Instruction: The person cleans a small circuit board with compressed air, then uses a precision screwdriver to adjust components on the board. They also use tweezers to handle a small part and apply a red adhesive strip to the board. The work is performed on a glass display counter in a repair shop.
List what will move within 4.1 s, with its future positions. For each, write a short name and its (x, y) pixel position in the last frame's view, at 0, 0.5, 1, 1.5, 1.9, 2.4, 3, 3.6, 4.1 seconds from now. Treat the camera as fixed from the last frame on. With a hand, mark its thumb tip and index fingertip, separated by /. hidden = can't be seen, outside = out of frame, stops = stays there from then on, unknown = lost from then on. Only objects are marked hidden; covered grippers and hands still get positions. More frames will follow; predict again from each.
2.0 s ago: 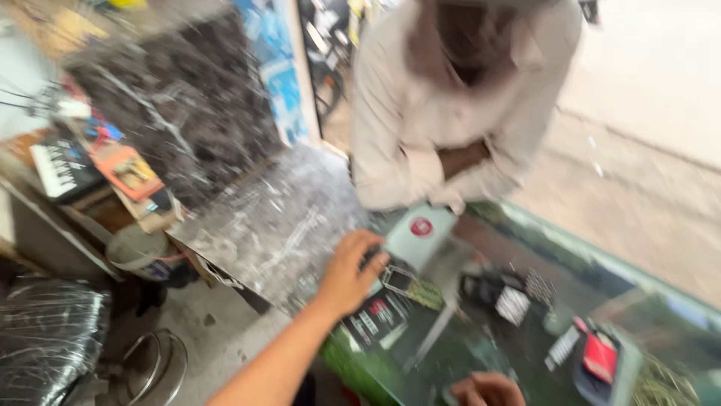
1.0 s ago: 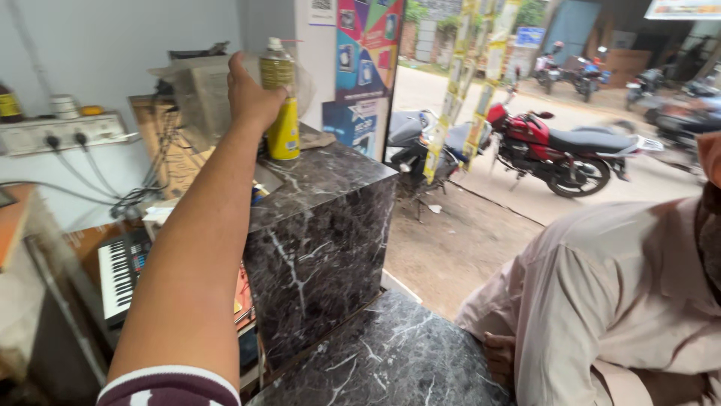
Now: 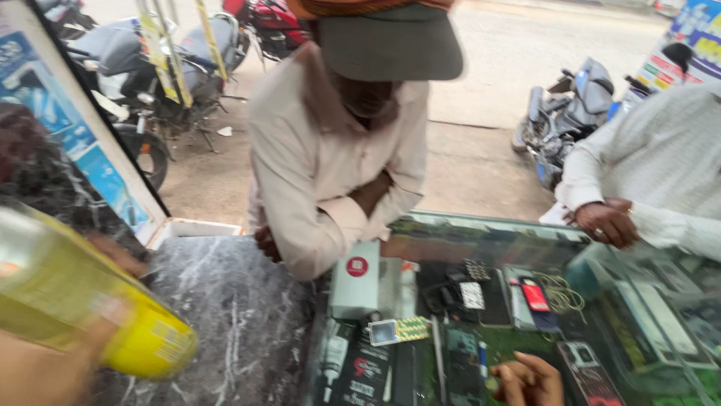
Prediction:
yellow spray can with red straw: (85, 302) outside outside outside outside outside outside stops
small green phone circuit board with screen: (399, 330) (399, 330) (399, 330) (402, 343) (408, 355) stops
left hand: (120, 282)/(24, 271) outside/(421, 366) outside/(465, 389) (397, 364)/(403, 310) (398, 367)/(409, 318) (399, 367)/(408, 316) (400, 367)/(407, 315) stops

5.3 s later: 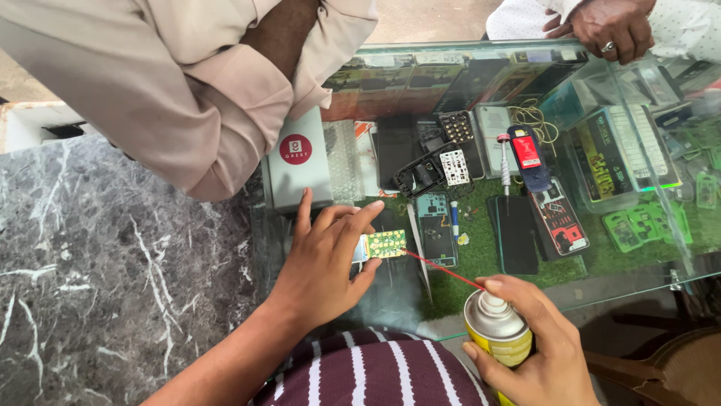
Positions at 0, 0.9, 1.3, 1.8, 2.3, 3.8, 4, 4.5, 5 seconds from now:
yellow spray can with red straw: (497, 333) (698, 331) outside (706, 332) stops
small green phone circuit board with screen: (382, 245) (379, 246) (376, 244) (369, 239) stops
small white brush: hidden hidden hidden hidden hidden outside outside outside (290, 369)
left hand: (375, 263)/(377, 200) (377, 267)/(380, 203) (375, 266)/(376, 201) (379, 244)/(358, 188) (352, 220)/(302, 173) outside outside outside outside
right hand: (469, 344)/(489, 283) outside (687, 222)/outside (706, 258)/outside (505, 256)/(540, 222) (83, 151)/(91, 111) (79, 156)/(87, 115) (103, 156)/(104, 119) (242, 393)/(229, 371)

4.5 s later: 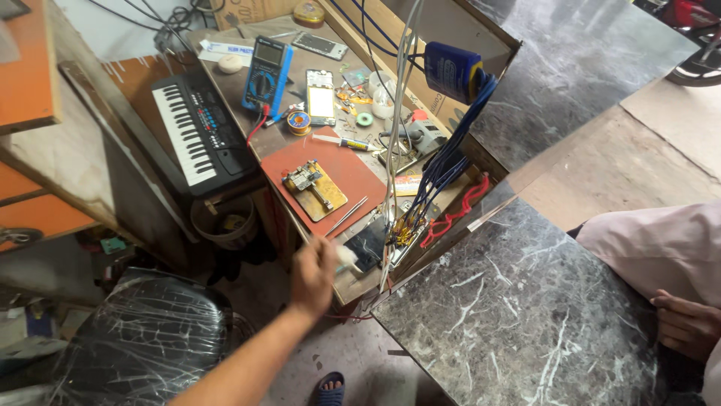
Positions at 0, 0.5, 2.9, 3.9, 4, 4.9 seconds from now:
blue-handled pen-shaped brush tool: (287, 112) hidden (277, 111) outside outside outside
small white brush: (341, 255) outside (353, 212) hidden hidden hidden
left hand: (337, 243)/(338, 257) outside (276, 107)/(270, 98) outside outside outside
right hand: (640, 306)/(670, 297) outside (639, 282)/(661, 277) outside outside outside

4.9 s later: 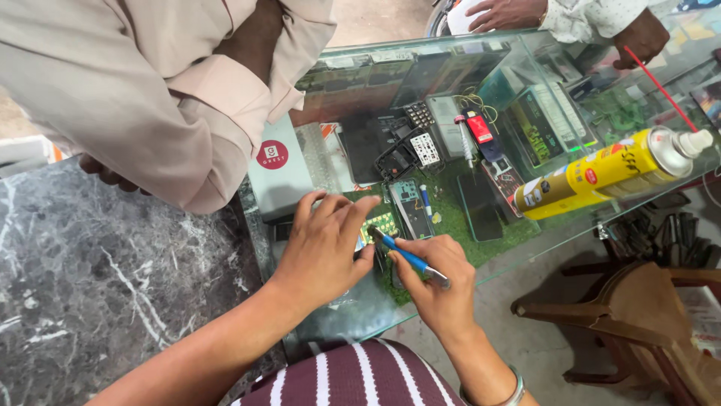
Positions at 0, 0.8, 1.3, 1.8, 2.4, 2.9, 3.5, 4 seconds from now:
blue-handled pen-shaped brush tool: (410, 258) (423, 239) (414, 250) (400, 251) (399, 257) (409, 259) (430, 247) (430, 254)
left hand: (369, 248)/(373, 199) (366, 246)/(366, 209) (365, 246)/(367, 210) (364, 247)/(364, 210) (364, 247)/(361, 212) (365, 249)/(361, 216) stops
right hand: (398, 252)/(406, 237) (400, 245)/(406, 234) (395, 246)/(403, 234) (385, 248)/(390, 234) (386, 255)/(389, 237) (393, 257)/(396, 244) (409, 253)/(413, 240) (410, 253)/(415, 240)

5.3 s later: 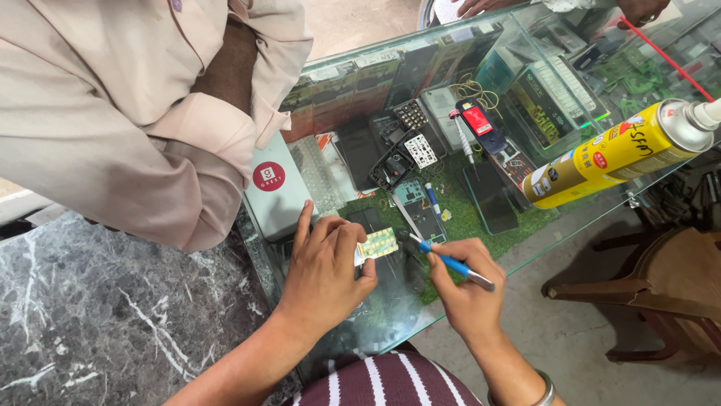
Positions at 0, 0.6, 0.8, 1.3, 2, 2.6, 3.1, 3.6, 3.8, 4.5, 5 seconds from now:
blue-handled pen-shaped brush tool: (453, 264) (435, 270) (429, 275) (431, 271) (434, 264) (437, 263) (429, 268) (410, 272) (416, 264) (418, 259) (404, 273)
right hand: (429, 259)/(434, 250) (418, 265)/(422, 249) (418, 266)/(422, 251) (415, 265)/(418, 248) (417, 260)/(420, 243) (419, 260)/(423, 242) (415, 262)/(417, 245) (396, 266)/(399, 249) (398, 263)/(400, 245) (398, 261)/(402, 242) (390, 265)/(394, 248)

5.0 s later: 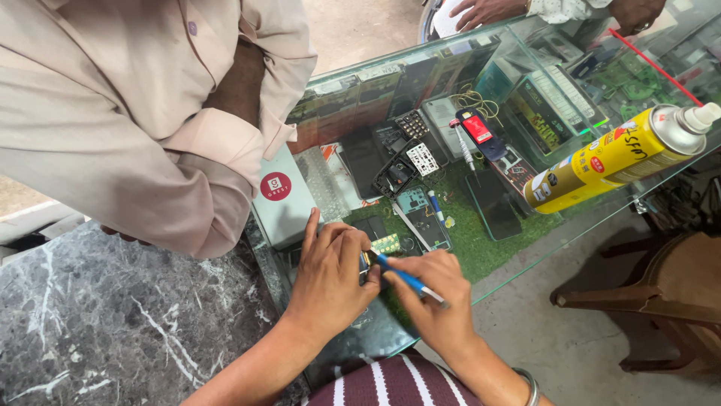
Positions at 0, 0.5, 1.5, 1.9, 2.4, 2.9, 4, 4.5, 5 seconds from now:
blue-handled pen-shaped brush tool: (409, 280) (407, 278) (414, 278) (417, 272) (425, 270) (425, 269) (427, 278) (422, 275) (430, 264)
right hand: (395, 272)/(398, 255) (395, 273)/(399, 256) (399, 273)/(404, 258) (402, 266)/(405, 256) (403, 264)/(406, 255) (406, 266)/(408, 258) (408, 278)/(412, 266) (404, 274)/(407, 262) (415, 266)/(416, 255)

